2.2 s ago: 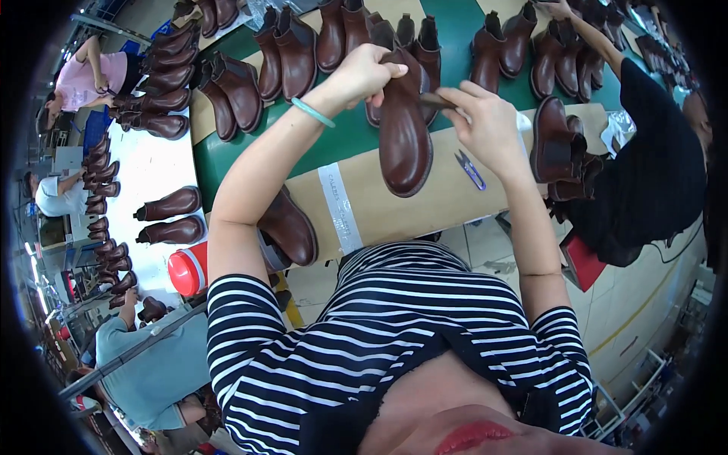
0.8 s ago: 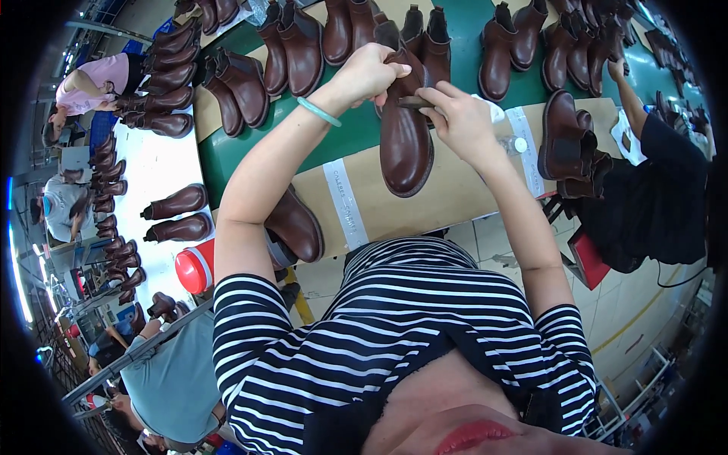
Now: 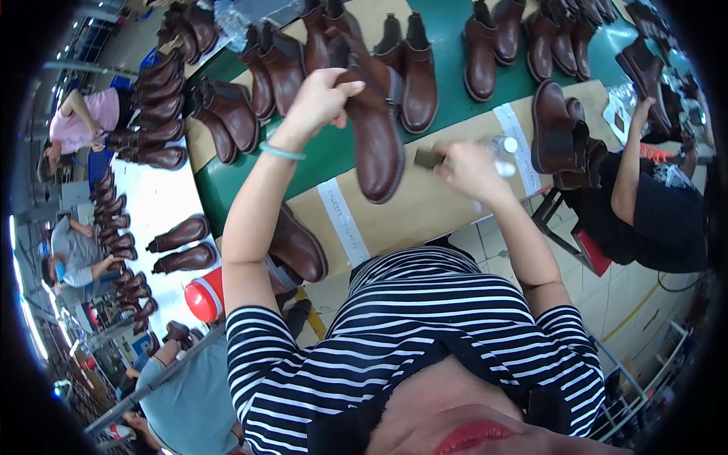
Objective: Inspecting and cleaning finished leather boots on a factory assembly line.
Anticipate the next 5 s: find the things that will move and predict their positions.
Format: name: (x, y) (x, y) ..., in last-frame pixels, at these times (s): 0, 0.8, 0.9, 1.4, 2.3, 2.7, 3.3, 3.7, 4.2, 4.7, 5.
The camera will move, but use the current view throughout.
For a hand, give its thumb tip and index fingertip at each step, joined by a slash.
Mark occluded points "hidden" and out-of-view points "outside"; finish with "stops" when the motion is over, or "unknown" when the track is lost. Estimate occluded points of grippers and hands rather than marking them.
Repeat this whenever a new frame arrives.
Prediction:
brown leather boot: (375, 131) (461, 16) (452, 18) (462, 29) (464, 22) stops
brown leather boot: (317, 45) (317, 45) (317, 45) (317, 45) (303, 74) (349, 221) (363, 235) (363, 235) (350, 228) (346, 243) (346, 243)
brown leather boot: (345, 27) (345, 27) (345, 27) (345, 27) (339, 59) (377, 201) (386, 221) (377, 218) (373, 219) (373, 219) (383, 218)
small brown rubber block: (428, 159) (412, 195) stops
white cleaning cloth: (477, 206) (477, 206) (477, 206) (457, 179) (454, 213) (455, 202) (355, 179) (366, 169) (333, 165) (371, 141) (379, 167)
left hand: (365, 83)/(363, 88) outside outside outside (309, 34)/(300, 37) (335, 173)/(327, 181) (344, 173)/(332, 167) (345, 175)/(330, 165) (313, 172)/(308, 169) (319, 181)/(315, 175) (339, 167)/(339, 160)
right hand: (435, 171)/(432, 157) (428, 197)/(422, 182) (431, 196)/(425, 181) (447, 174)/(437, 159) (447, 195)/(444, 190) (443, 180)/(442, 176) (333, 167)/(335, 158) (347, 158)/(348, 149) (310, 165)/(308, 157) (340, 140)/(342, 136) (351, 158)/(353, 155)

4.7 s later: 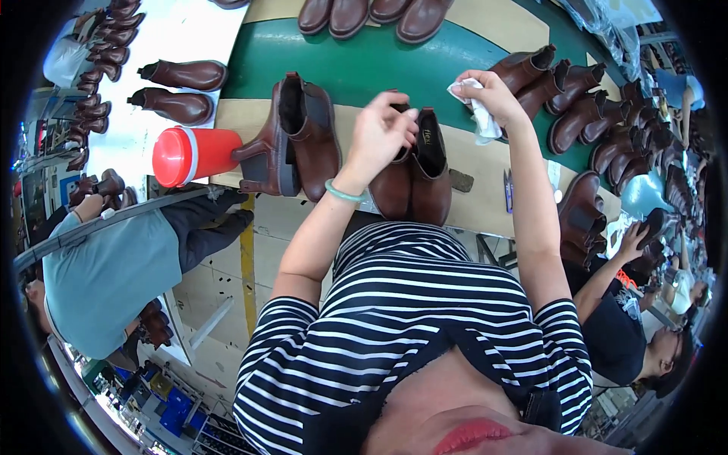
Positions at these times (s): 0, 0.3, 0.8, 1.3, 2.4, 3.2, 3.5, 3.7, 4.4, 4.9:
brown leather boot: (391, 182) (391, 182) (391, 182) (391, 182) (396, 171) (387, 167) (387, 167) (387, 167) (389, 173) (391, 178)
white cleaning cloth: (480, 114) (472, 138) (446, 139) (464, 144) (431, 106) (502, 211) (518, 229) (518, 227) (482, 189) (476, 172)
purple thread snips: (508, 191) (508, 191) (508, 191) (508, 191) (508, 191) (507, 184) (507, 181) (506, 183) (450, 152) (435, 140)
left hand: (416, 110)/(407, 101) (433, 111)/(429, 105) (419, 133)/(408, 92) (419, 133)/(402, 92) (401, 117)/(398, 103) (364, 130)/(365, 124) (405, 139)/(399, 130) stops
right hand: (452, 91)/(451, 89) (454, 113)/(453, 111) (420, 126)/(420, 123) (439, 131)/(440, 128) (399, 103)/(401, 103) (490, 182)/(489, 176) (494, 193)/(504, 185) (497, 196)/(509, 187) (445, 155)/(446, 137) (433, 142)/(436, 132)

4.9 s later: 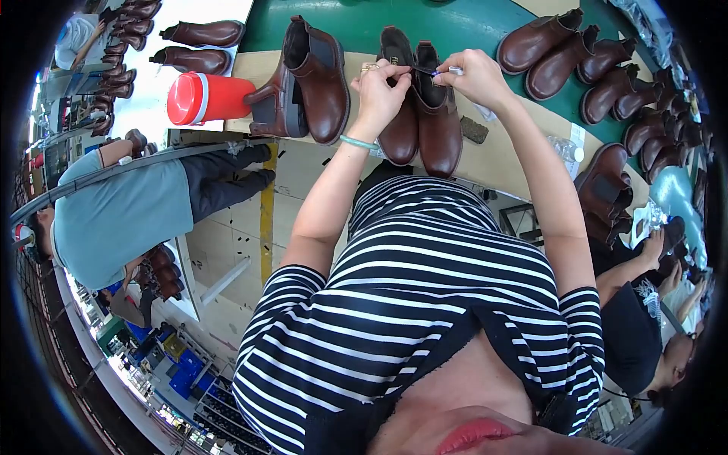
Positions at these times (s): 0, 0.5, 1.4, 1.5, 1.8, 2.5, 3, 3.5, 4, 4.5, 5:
brown leather boot: (398, 119) (398, 120) (394, 98) (394, 98) (394, 98) (394, 98) (394, 98) (395, 101) (395, 92) (398, 69) (387, 74)
brown leather boot: (439, 122) (439, 122) (439, 122) (439, 122) (440, 116) (443, 111) (440, 115) (441, 118) (444, 111) (443, 91) (453, 92)
white cleaning cloth: (486, 111) (488, 111) (516, 136) (513, 149) (508, 167) (518, 178) (511, 170) (517, 177) (482, 190) (482, 175) (488, 179)
purple thread snips: (437, 72) (437, 71) (511, 108) (509, 116) (505, 132) (513, 143) (508, 138) (517, 137) stops
left hand: (408, 77)/(406, 71) (408, 78)/(407, 71) (360, 78)/(366, 79) (380, 95)/(383, 97) (440, 127)/(417, 93) (452, 122)/(430, 84) (430, 133)/(418, 100) (379, 141)/(373, 130) (399, 135)/(378, 125) (389, 101)/(391, 97) (376, 112)/(376, 103)
right hand: (438, 79)/(443, 71) (441, 79)/(445, 71) (500, 93)/(498, 91) (503, 108)/(501, 107) (501, 128)/(499, 126) (510, 138)/(508, 138) (505, 131)/(506, 131) (521, 144)/(527, 140) (460, 164)/(457, 157) (470, 129)/(464, 138) (483, 130)/(479, 136)

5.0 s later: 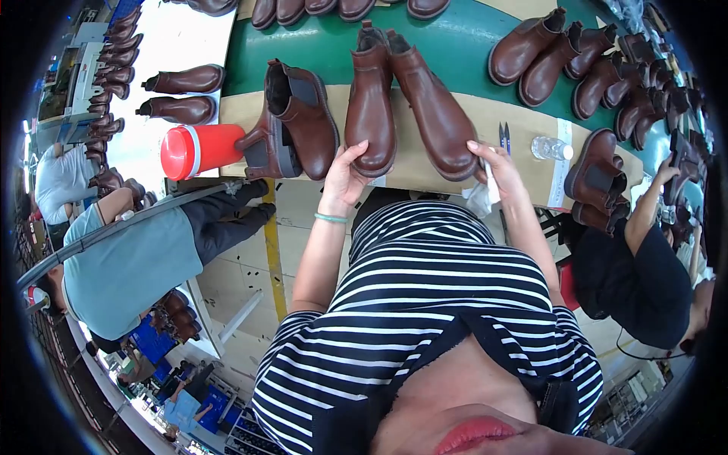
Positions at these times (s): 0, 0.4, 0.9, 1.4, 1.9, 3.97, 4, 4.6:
brown leather boot: (370, 108) (386, 115) (385, 121) (382, 117) (358, 118) (461, 21) stops
brown leather boot: (437, 114) (464, 128) (464, 132) (464, 130) (475, 118) (494, 32) stops
white cleaning cloth: (482, 193) (495, 187) (491, 189) (500, 198) (499, 198) (474, 115) (477, 116) (537, 168)
left hand: (365, 145)/(363, 135) (383, 170)/(347, 139) (383, 178)/(346, 151) (377, 167)/(343, 145) (350, 155)/(357, 144) (428, 11)/outside outside outside
right hand: (471, 147)/(468, 152) (476, 180)/(491, 159) (472, 187)/(488, 165) (481, 172)/(488, 165) (497, 160)/(497, 165) (488, 84)/(487, 82) (492, 88)/(490, 86) (546, 151)/(550, 150)

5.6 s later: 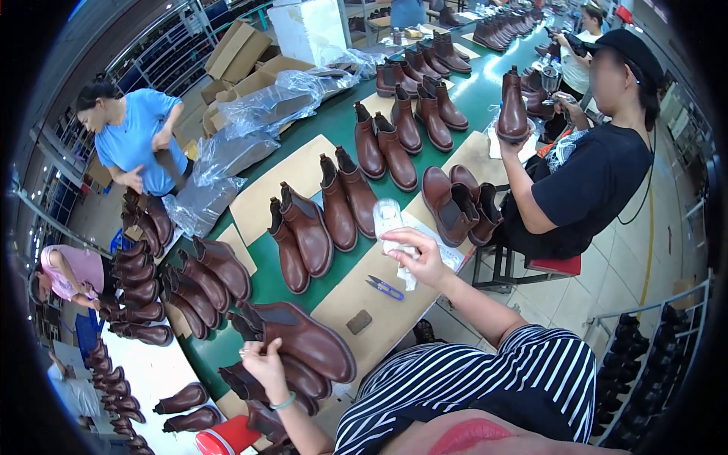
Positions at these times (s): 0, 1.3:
pair of brown leather boots: (298, 347) (335, 362)
white cleaning cloth: (403, 257) (345, 313)
small clear plastic bottle: (388, 221) (372, 276)
left hand: (278, 342)/(267, 350) (296, 338)/(281, 336)
right hand: (394, 251)/(388, 235) (324, 304)/(321, 300)

